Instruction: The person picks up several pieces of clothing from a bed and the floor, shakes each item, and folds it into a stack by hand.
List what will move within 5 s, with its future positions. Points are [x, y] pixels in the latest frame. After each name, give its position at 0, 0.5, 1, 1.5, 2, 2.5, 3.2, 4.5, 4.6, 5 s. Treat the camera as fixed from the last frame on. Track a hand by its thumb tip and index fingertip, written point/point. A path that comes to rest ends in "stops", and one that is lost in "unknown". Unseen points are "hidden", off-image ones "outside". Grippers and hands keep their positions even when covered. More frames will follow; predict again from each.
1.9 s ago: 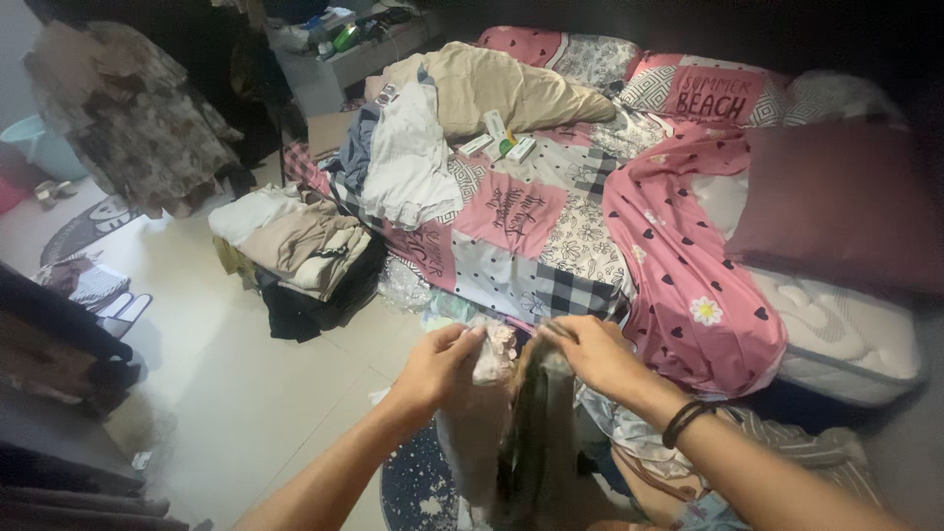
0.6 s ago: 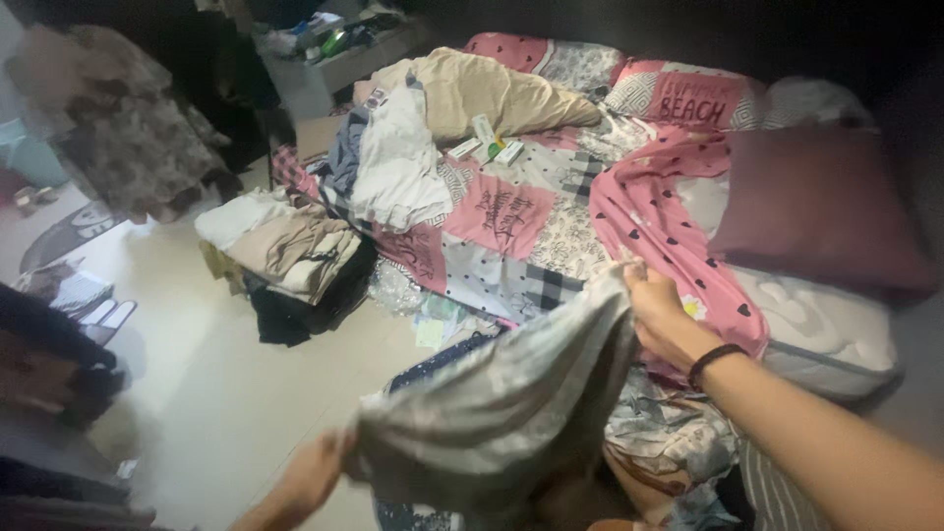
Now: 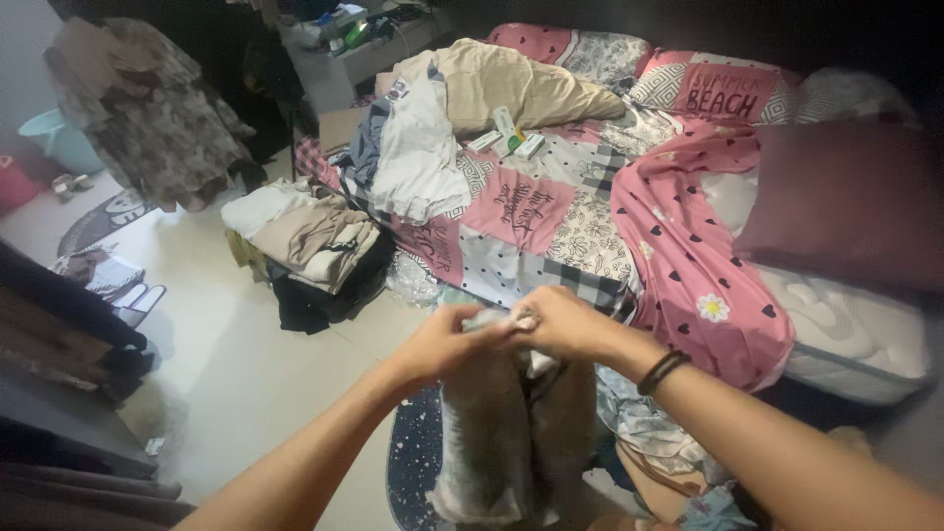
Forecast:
grey-green satin garment with pink lace trim: [509, 416] [516, 421] [508, 415] [514, 435] [502, 446] [474, 422] [462, 396] [459, 437] [464, 446] [471, 428]
left hand: [507, 325]/[508, 333] [369, 452]/[358, 422] [315, 371]/[306, 393] [349, 415]/[359, 419] [328, 416]/[334, 421] [236, 435]/[225, 430] [224, 455]/[216, 462] [301, 456]/[289, 450] [349, 405]/[349, 400] [430, 344]/[428, 350]
right hand: [507, 347]/[513, 335] [612, 313]/[612, 311] [662, 302]/[647, 307] [647, 289]/[649, 289] [609, 323]/[608, 310] [630, 271]/[626, 255] [638, 230]/[643, 220] [549, 323]/[537, 313] [506, 322]/[497, 315] [457, 347]/[461, 358]

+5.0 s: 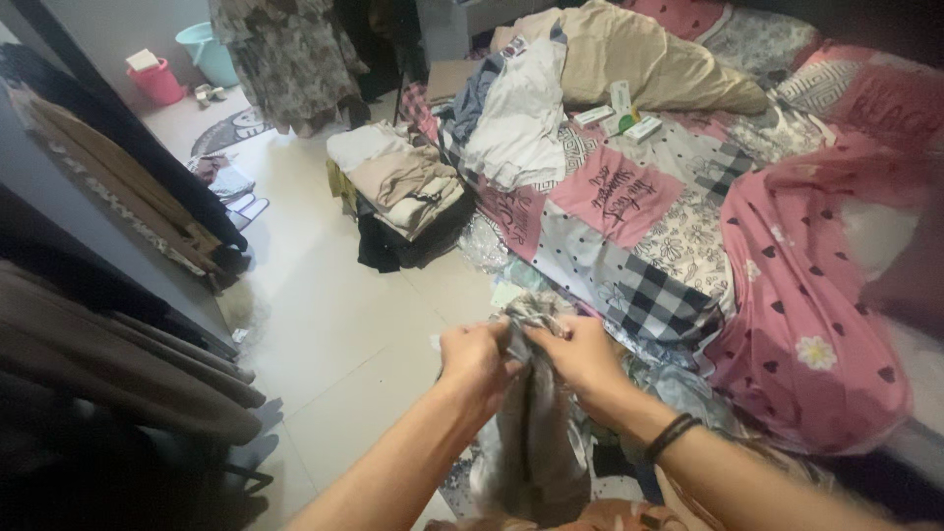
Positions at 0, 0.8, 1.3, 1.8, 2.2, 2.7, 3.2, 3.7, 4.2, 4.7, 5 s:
grey-green satin garment with pink lace trim: [528, 416] [536, 425] [537, 416] [550, 396] [566, 392] [562, 399] [577, 404] [572, 415] [583, 404] [567, 378] [554, 391]
left hand: [507, 320]/[503, 325] [532, 375]/[507, 344] [498, 484]/[491, 405] [489, 461]/[463, 423] [455, 435]/[473, 397] [482, 451]/[488, 446] [455, 454]/[478, 437] [466, 400]/[469, 388] [467, 399]/[463, 369] [477, 298]/[443, 266] [435, 347]/[425, 314]
right hand: [533, 331]/[534, 343] [557, 355]/[542, 355] [563, 358]/[545, 347] [624, 319]/[609, 304] [639, 322]/[628, 299] [626, 331]/[611, 304] [664, 335]/[654, 317] [678, 361]/[668, 349] [694, 349]/[688, 332] [679, 311]/[662, 299] [619, 384]/[609, 349]

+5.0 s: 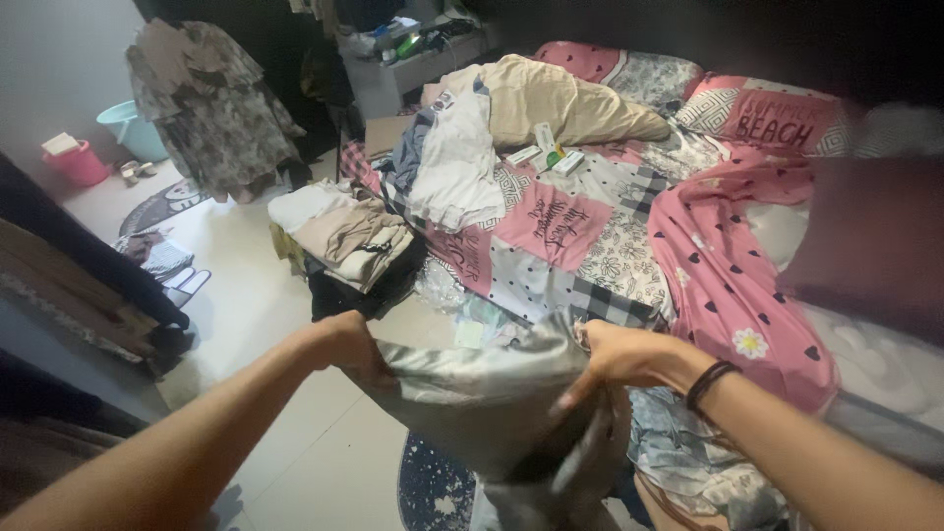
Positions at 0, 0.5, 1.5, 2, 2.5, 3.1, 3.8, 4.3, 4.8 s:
grey-green satin garment with pink lace trim: [509, 406] [485, 392] [485, 350] [455, 342] [510, 370] [508, 407] [495, 362] [511, 383] [495, 392]
left hand: [390, 384]/[377, 353] [401, 323]/[412, 328] [381, 270]/[401, 280] [313, 269]/[333, 276] [421, 388]/[433, 388] [379, 313]/[395, 336] [368, 275]/[387, 279] [380, 329]/[398, 343] [391, 326]/[390, 342]
right hand: [564, 386]/[552, 357] [558, 329]/[556, 333] [601, 293]/[586, 291] [580, 293]/[580, 309] [537, 278]/[521, 289] [633, 282]/[622, 290] [603, 280]/[585, 271] [587, 269]/[577, 283] [597, 308]/[591, 309]

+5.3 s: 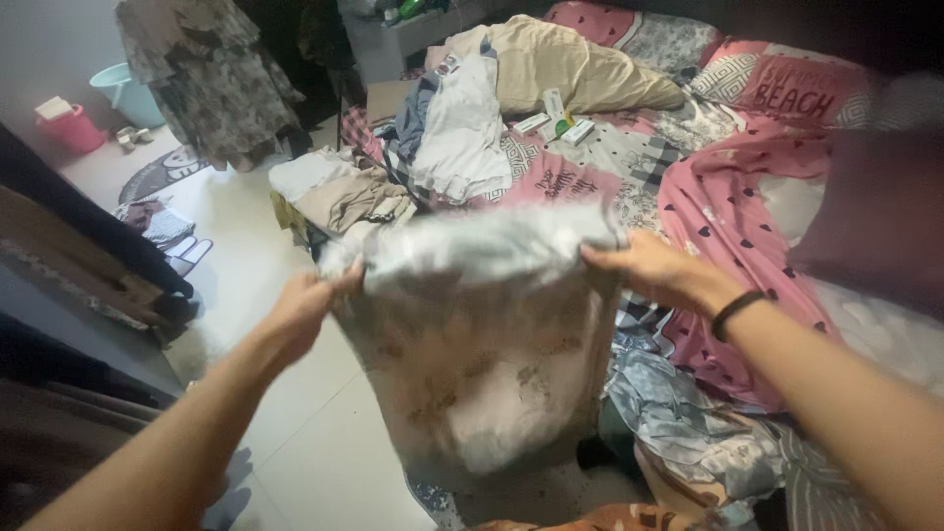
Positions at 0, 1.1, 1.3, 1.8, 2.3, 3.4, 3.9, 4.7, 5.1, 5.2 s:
grey-green satin garment with pink lace trim: [479, 336] [486, 313] [479, 317] [476, 362] [477, 383] [514, 315] [516, 336] [580, 309] [557, 341] [549, 392]
left hand: [357, 263]/[363, 283] [318, 217]/[340, 232] [325, 234]/[338, 241] [356, 264]/[343, 276] [385, 348]/[372, 324] [401, 225]/[426, 222] [406, 237]/[410, 224] [458, 324]/[468, 291] [454, 279]/[466, 268] [454, 300]/[464, 298]
right hand: [592, 248]/[592, 261] [564, 216]/[550, 211] [556, 217]/[540, 211] [576, 254]/[576, 261] [575, 316]/[578, 300] [642, 275]/[607, 265] [547, 279]/[522, 281] [642, 282]/[624, 286] [665, 296]/[649, 292] [655, 315]/[631, 310]

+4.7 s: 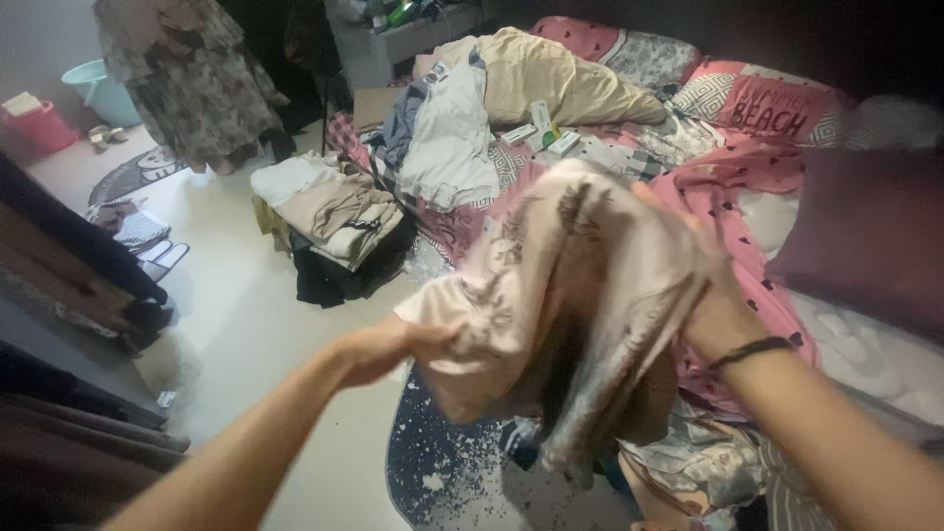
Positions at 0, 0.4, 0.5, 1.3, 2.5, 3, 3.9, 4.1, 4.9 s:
grey-green satin garment with pink lace trim: [568, 313] [545, 345] [537, 395] [497, 336] [508, 389] [555, 378] [718, 406] [758, 424] [872, 473]
left hand: [447, 326]/[457, 294] [444, 282]/[455, 271] [443, 303]/[453, 301] [392, 290]/[392, 289] [433, 316]/[426, 307] [487, 288]/[486, 275] [659, 240]/[673, 218] [673, 242]/[693, 201] [718, 253]/[719, 241]
right hand: [628, 287]/[610, 290] [650, 300]/[634, 297] [641, 319]/[617, 314] [618, 264]/[609, 283] [635, 395]/[619, 370] [735, 383]/[740, 380] outside outside outside

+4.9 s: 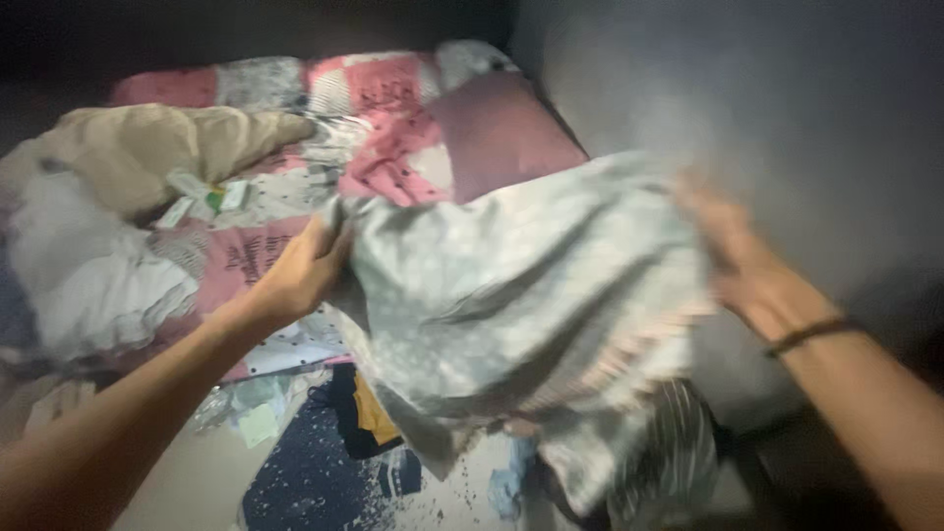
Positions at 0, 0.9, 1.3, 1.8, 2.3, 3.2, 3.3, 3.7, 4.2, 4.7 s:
grey-green satin garment with pink lace trim: [524, 302] [499, 365] [466, 355] [477, 382] [450, 364] [487, 370] [505, 367] [589, 338] [618, 390] [681, 339]
left hand: [346, 236]/[347, 225] [342, 305]/[342, 328] [356, 303]/[376, 322] [343, 304]/[301, 291] [340, 322]/[352, 319] [378, 339]/[379, 320] [397, 329]/[391, 318] [483, 262]/[483, 269] [544, 280]/[530, 277] [596, 266]/[596, 269]
right hand: [617, 237]/[602, 246] [625, 254]/[585, 270] [581, 289]/[573, 297] [614, 305]/[601, 305] [571, 351]/[565, 330] [620, 361]/[601, 341] [636, 362]/[621, 347] [744, 350]/[738, 332] [782, 399]/[758, 385] [805, 392]/[820, 379]

